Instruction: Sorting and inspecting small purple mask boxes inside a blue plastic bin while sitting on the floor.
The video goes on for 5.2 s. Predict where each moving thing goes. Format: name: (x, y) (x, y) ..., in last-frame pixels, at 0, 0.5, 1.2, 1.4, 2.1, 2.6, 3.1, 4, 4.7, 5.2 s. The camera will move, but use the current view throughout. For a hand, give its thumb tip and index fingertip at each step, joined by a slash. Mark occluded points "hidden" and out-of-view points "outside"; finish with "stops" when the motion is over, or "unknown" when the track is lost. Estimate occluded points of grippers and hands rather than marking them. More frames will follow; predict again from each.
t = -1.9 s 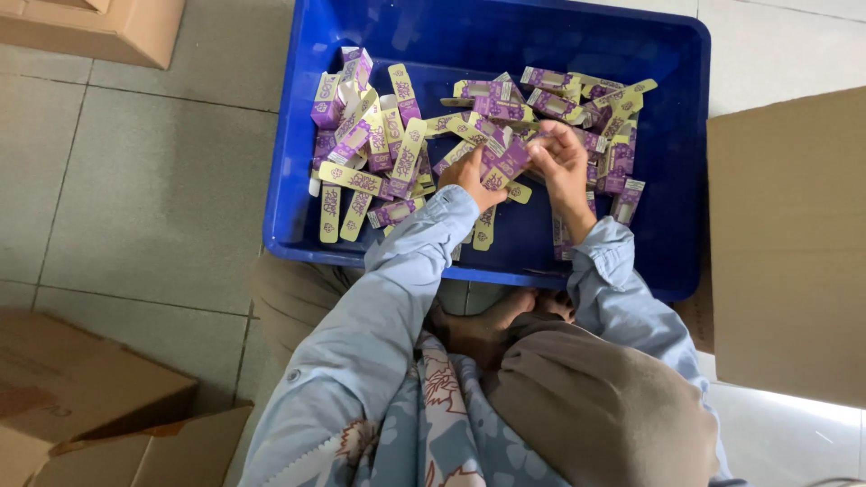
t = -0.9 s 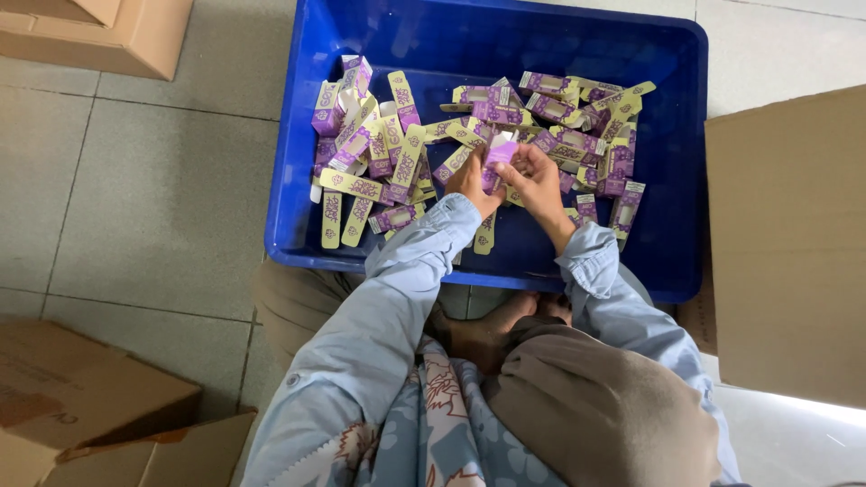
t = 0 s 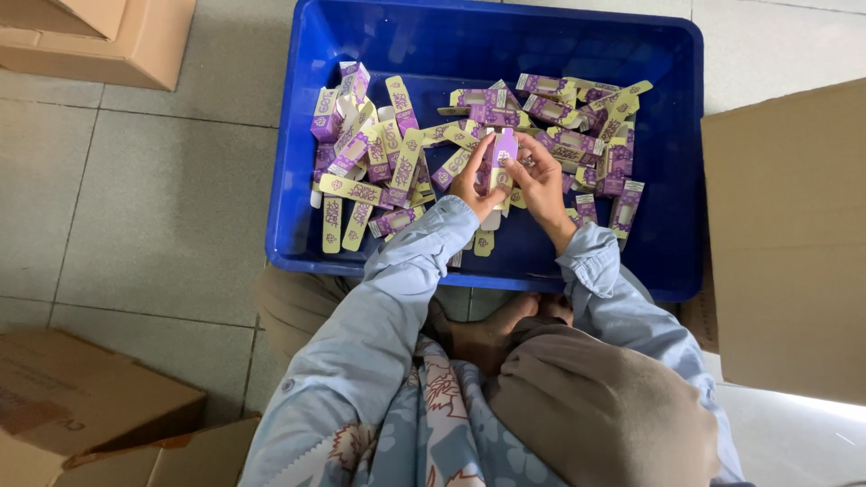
purple and yellow mask box: (502, 162) (506, 177) (506, 185) (505, 178) (507, 169) (508, 171) (509, 173) (514, 174) (484, 151) (364, 138)
purple and yellow mask box: (483, 238) (483, 238) (483, 238) (483, 238) (483, 238) (483, 238) (483, 238) (483, 238) (483, 238) (470, 207)
left hand: (508, 186)/(494, 130) (513, 198)/(498, 136) (514, 202)/(504, 142) (511, 197)/(510, 156) (510, 188)/(510, 167) (507, 183)/(513, 169) (503, 179)/(512, 170) (504, 177)/(521, 176) (489, 167)/(475, 142) (447, 144)/(417, 119)
right hand: (505, 158)/(512, 131) (506, 164)/(506, 141) (503, 174)/(511, 164) (503, 173)/(512, 152) (512, 172)/(514, 170) (514, 177)/(515, 159) (518, 174)/(513, 172) (538, 173)/(538, 149) (552, 155)/(555, 133) (480, 219)/(497, 220)

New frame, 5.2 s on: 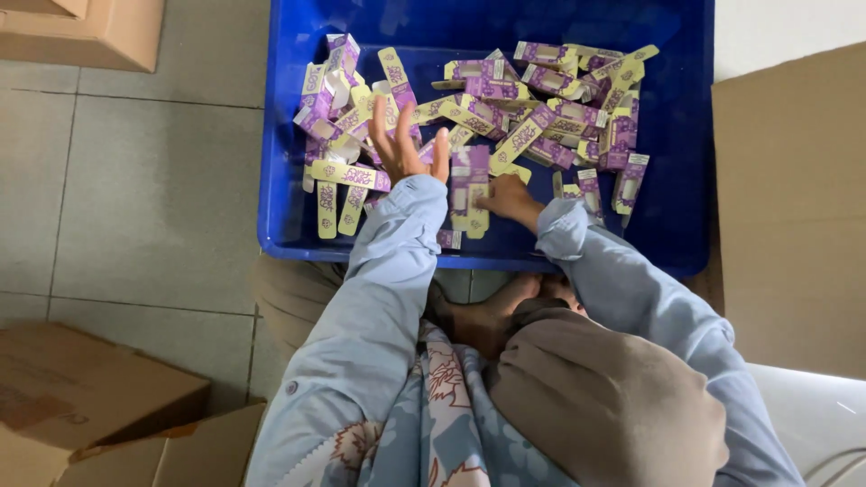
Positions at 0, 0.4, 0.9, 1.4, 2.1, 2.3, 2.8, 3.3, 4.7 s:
purple and yellow mask box: (470, 189) (467, 191) (495, 163) (485, 152) (497, 147) (491, 144) (491, 143) (496, 154) (498, 165)
left hand: (444, 125)/(411, 100) (446, 129)/(439, 116) (449, 129)/(443, 119) (499, 152)/(503, 160) (511, 182)/(476, 126) (502, 172)/(475, 122) (506, 165)/(483, 106) (507, 182)/(491, 112) (510, 181)/(500, 160)
right hand: (481, 201)/(498, 201) (471, 197)/(489, 202) (503, 162)/(507, 156) (504, 139)/(490, 142) (492, 144)/(500, 143) (491, 147)/(523, 110) (497, 147)/(510, 111) (497, 158)/(503, 124) (501, 176)/(500, 166)

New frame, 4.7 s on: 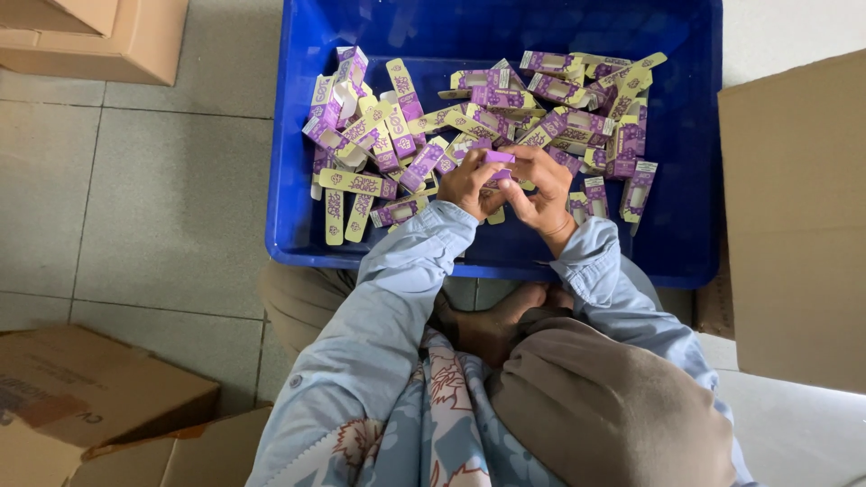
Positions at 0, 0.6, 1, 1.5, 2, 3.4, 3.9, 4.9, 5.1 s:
purple and yellow mask box: (497, 169) (494, 170) (491, 170) (490, 171) (494, 175) (355, 85) (327, 57) stops
purple and yellow mask box: hidden hidden hidden hidden hidden (480, 179) (491, 152) (479, 141) (467, 150)
flat purple and yellow mask box: hidden hidden hidden hidden hidden hidden hidden (490, 192) (502, 219)
left hand: (511, 186)/(501, 165) (513, 188)/(496, 169) (506, 180)/(492, 166) (507, 181)/(493, 168) (505, 195)/(496, 174) (379, 91)/(352, 65) (480, 144)/(446, 125) (495, 155)/(482, 156) (515, 151)/(495, 156)
right hand: (500, 179)/(500, 170) (505, 173)/(510, 180) (492, 180)/(496, 160) (498, 175)/(496, 172) (505, 180)/(503, 177) (523, 175)/(531, 172) (500, 182)/(498, 180) (490, 162)/(493, 141) (486, 173)/(481, 145)

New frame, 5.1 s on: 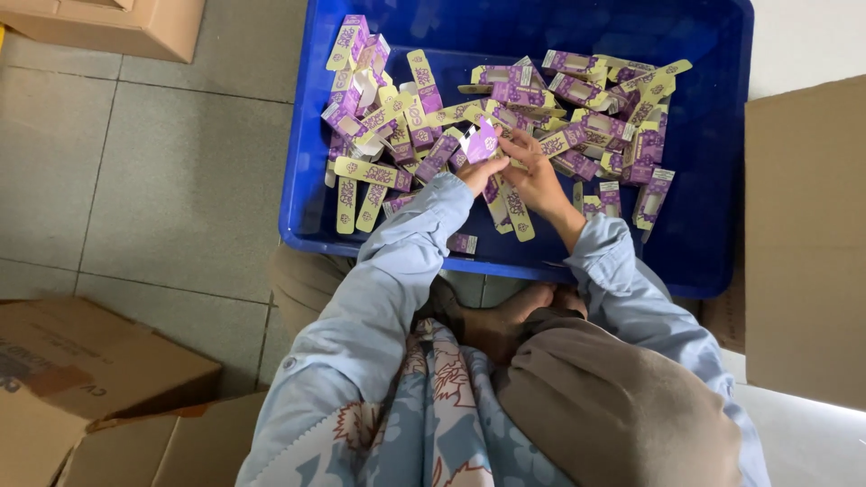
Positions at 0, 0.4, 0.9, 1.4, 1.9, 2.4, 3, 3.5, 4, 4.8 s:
purple and yellow mask box: (482, 143) (485, 139) (503, 153) (502, 137) (510, 154) (519, 161) (518, 158) (522, 167) (513, 165) (518, 161)
left hand: (531, 146)/(509, 152) (512, 162)/(496, 147) (518, 172)/(496, 169) (515, 159)/(505, 146) (522, 170)/(502, 121) (530, 183)/(514, 150) (522, 182)/(519, 151) (526, 201)/(520, 152) (518, 193)/(504, 153) (524, 179)/(523, 137)
right hand: (500, 167)/(496, 139) (527, 154)/(522, 118) (500, 157)/(505, 153) (505, 150)/(536, 117) (512, 152)/(526, 111) (511, 166)/(520, 150) (516, 160)/(536, 137) (519, 171)/(526, 144) (523, 158)/(539, 149) (518, 159)/(521, 150)

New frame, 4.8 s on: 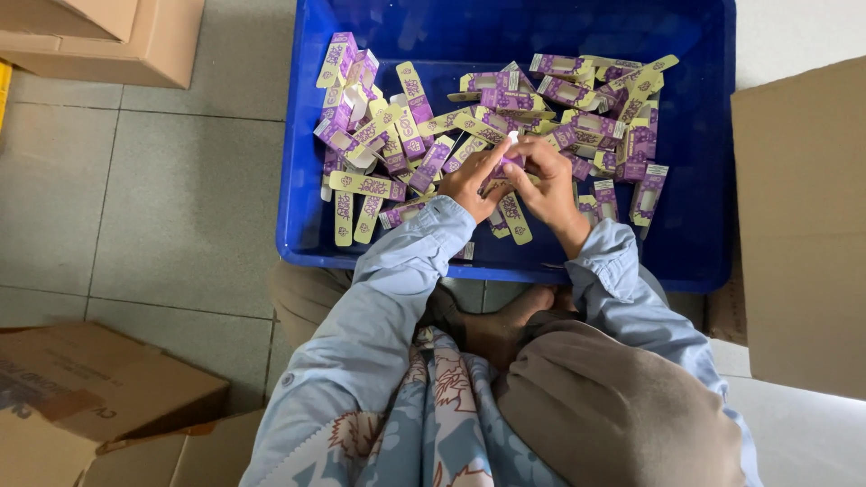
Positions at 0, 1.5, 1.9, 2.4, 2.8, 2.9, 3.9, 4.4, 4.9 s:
purple and yellow mask box: (506, 165) (499, 174) (500, 175) (509, 164) (505, 168) (503, 172) (509, 185) (510, 196) (521, 229)
left hand: (513, 183)/(509, 141) (509, 185)/(505, 155) (507, 185)/(507, 159) (510, 183)/(511, 162) (515, 188)/(507, 161) (519, 191)/(507, 161) (521, 211)/(505, 169) (511, 218)/(497, 166) (523, 245)/(527, 206)
right hand: (505, 164)/(507, 154) (508, 165)/(509, 161) (506, 169)/(511, 160) (500, 163)/(523, 144) (525, 168)/(521, 144) (524, 165)/(522, 148) (513, 184)/(519, 176) (518, 203)/(538, 157) (516, 250)/(538, 208)

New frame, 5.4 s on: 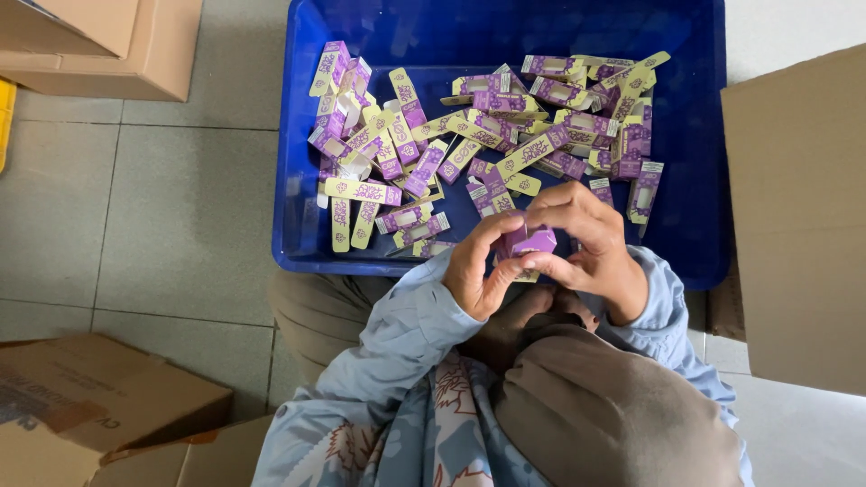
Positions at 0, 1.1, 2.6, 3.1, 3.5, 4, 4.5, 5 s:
purple and yellow mask box: (525, 245) (516, 240) (503, 230) (497, 224) (476, 184) (499, 212) (504, 220) (497, 213)
left hand: (527, 260)/(521, 218) (519, 266)/(524, 246) (498, 244)/(515, 238) (505, 222)/(513, 229) (445, 162)/(452, 174) (476, 184)/(480, 197) (482, 186)/(483, 193) (477, 183)/(479, 189)
right hand: (520, 259)/(526, 222) (534, 253)/(541, 241) (517, 235)/(531, 198) (513, 219)/(509, 174) (519, 195)/(516, 179) (515, 200)/(496, 195) (494, 211)/(506, 203) (508, 182)/(512, 189)

